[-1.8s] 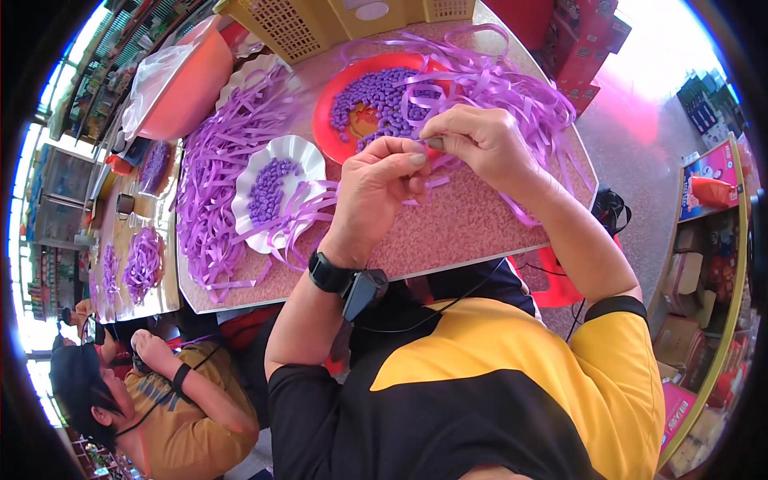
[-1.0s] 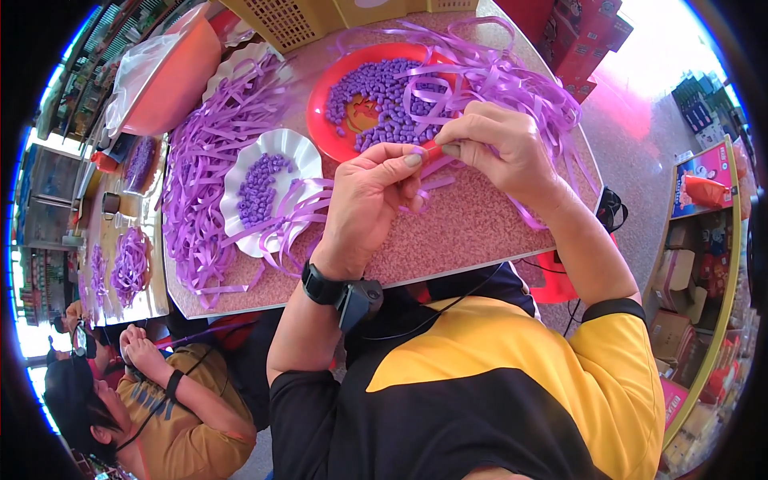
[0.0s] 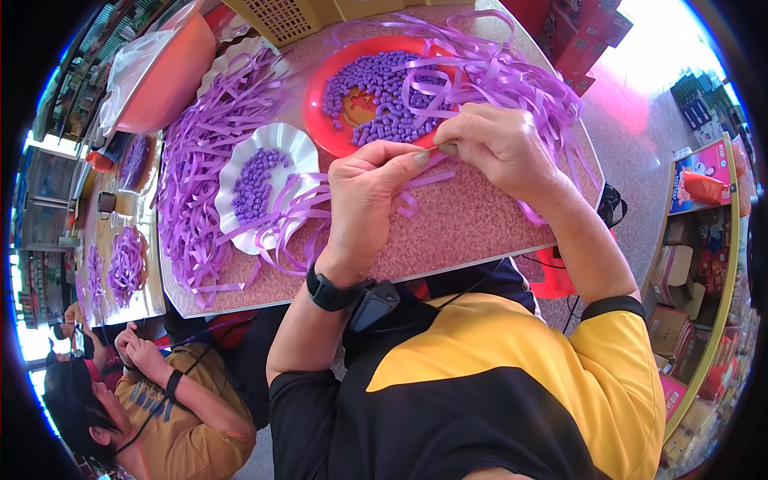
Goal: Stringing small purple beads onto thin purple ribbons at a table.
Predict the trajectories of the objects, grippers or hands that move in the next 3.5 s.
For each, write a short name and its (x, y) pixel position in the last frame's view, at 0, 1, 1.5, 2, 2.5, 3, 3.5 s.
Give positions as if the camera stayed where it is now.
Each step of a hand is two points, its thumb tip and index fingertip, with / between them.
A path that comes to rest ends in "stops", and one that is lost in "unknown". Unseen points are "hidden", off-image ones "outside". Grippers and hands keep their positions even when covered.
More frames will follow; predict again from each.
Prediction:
thin metal threading needle: (433, 149) (435, 153) (469, 122) (500, 96) (466, 96) (431, 99) (396, 103)
thin purple ribbon: (409, 204) (405, 203) (408, 187) (381, 152) hidden hidden hidden
left hand: (420, 158)/(423, 156) (429, 158)/(425, 149) (435, 157)/(425, 151) (316, 205)/(312, 201) (308, 169)/(313, 165) (342, 122)/(343, 119) (355, 96)/(360, 84)
right hand: (456, 145)/(446, 137) (455, 146)/(451, 142) (461, 147)/(455, 141) (525, 107)/(516, 101) (455, 70)/(434, 66) (428, 99)/(421, 103) (420, 114)/(415, 115)

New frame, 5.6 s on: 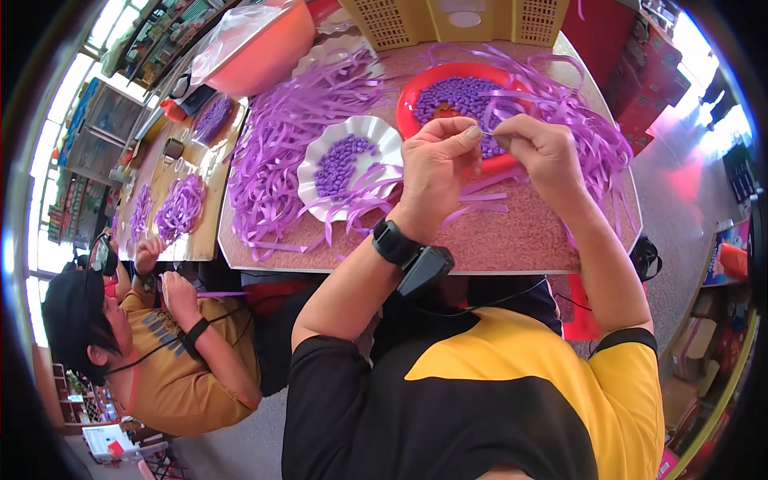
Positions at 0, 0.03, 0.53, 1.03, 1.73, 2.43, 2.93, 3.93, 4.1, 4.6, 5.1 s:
thin metal threading needle: (488, 133) (487, 134) (488, 137) (485, 139) (480, 141) (466, 142) (473, 127) hidden hidden (501, 103) (479, 142)
thin purple ribbon: (475, 168) (474, 170) (472, 171) (483, 147) hidden hidden hidden hidden hidden hidden hidden
thin purple ribbon: hidden hidden hidden hidden hidden hidden hidden (483, 194) (496, 207) (496, 194) (474, 200)
small purple bead: hidden hidden hidden hidden hidden (423, 124) (463, 122) hidden hidden hidden hidden
left hand: (472, 127)/(470, 123) (471, 128)/(471, 124) (474, 135)/(467, 128) (484, 147)/(475, 138) (372, 155)/(367, 150) (406, 122)/(418, 120) (448, 121)/(459, 118) (492, 159)/(494, 151) (491, 200)/(493, 185) (488, 193)/(490, 193) (457, 154)/(468, 159)
right hand: (509, 139)/(500, 131) (509, 139)/(499, 132) (507, 141)/(497, 135) (497, 154)/(491, 150) (502, 143)/(494, 138) (499, 150)/(484, 142) (503, 139)/(488, 129) (509, 122)/(500, 105) (515, 114)/(506, 103) (519, 114)/(511, 106) (507, 146)/(497, 142)

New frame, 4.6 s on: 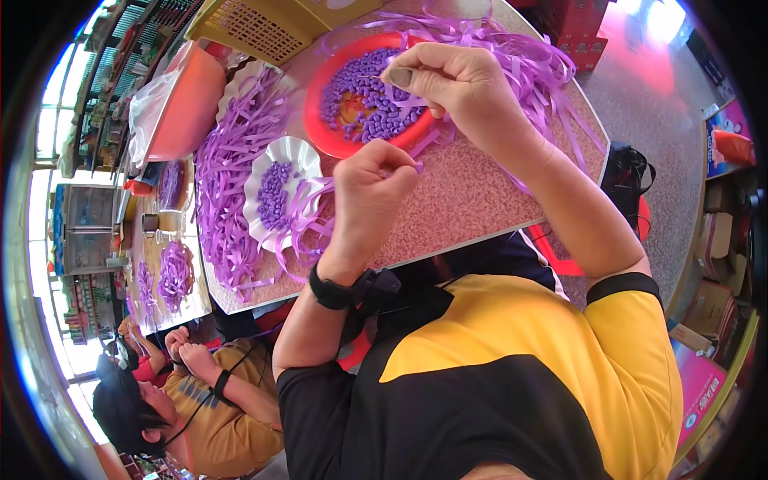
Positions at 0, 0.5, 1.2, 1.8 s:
thin metal threading needle: (374, 77) (373, 125) (375, 125) (376, 141)
thin purple ribbon: (419, 168) (389, 187) (373, 207) (371, 209)
left hand: (408, 171)/(412, 169) (355, 148)/(367, 148) (355, 146)/(374, 136) (383, 154)/(394, 148)
right hand: (398, 79)/(388, 74) (404, 116)/(391, 116) (404, 113)/(390, 108) (404, 130)/(390, 128)

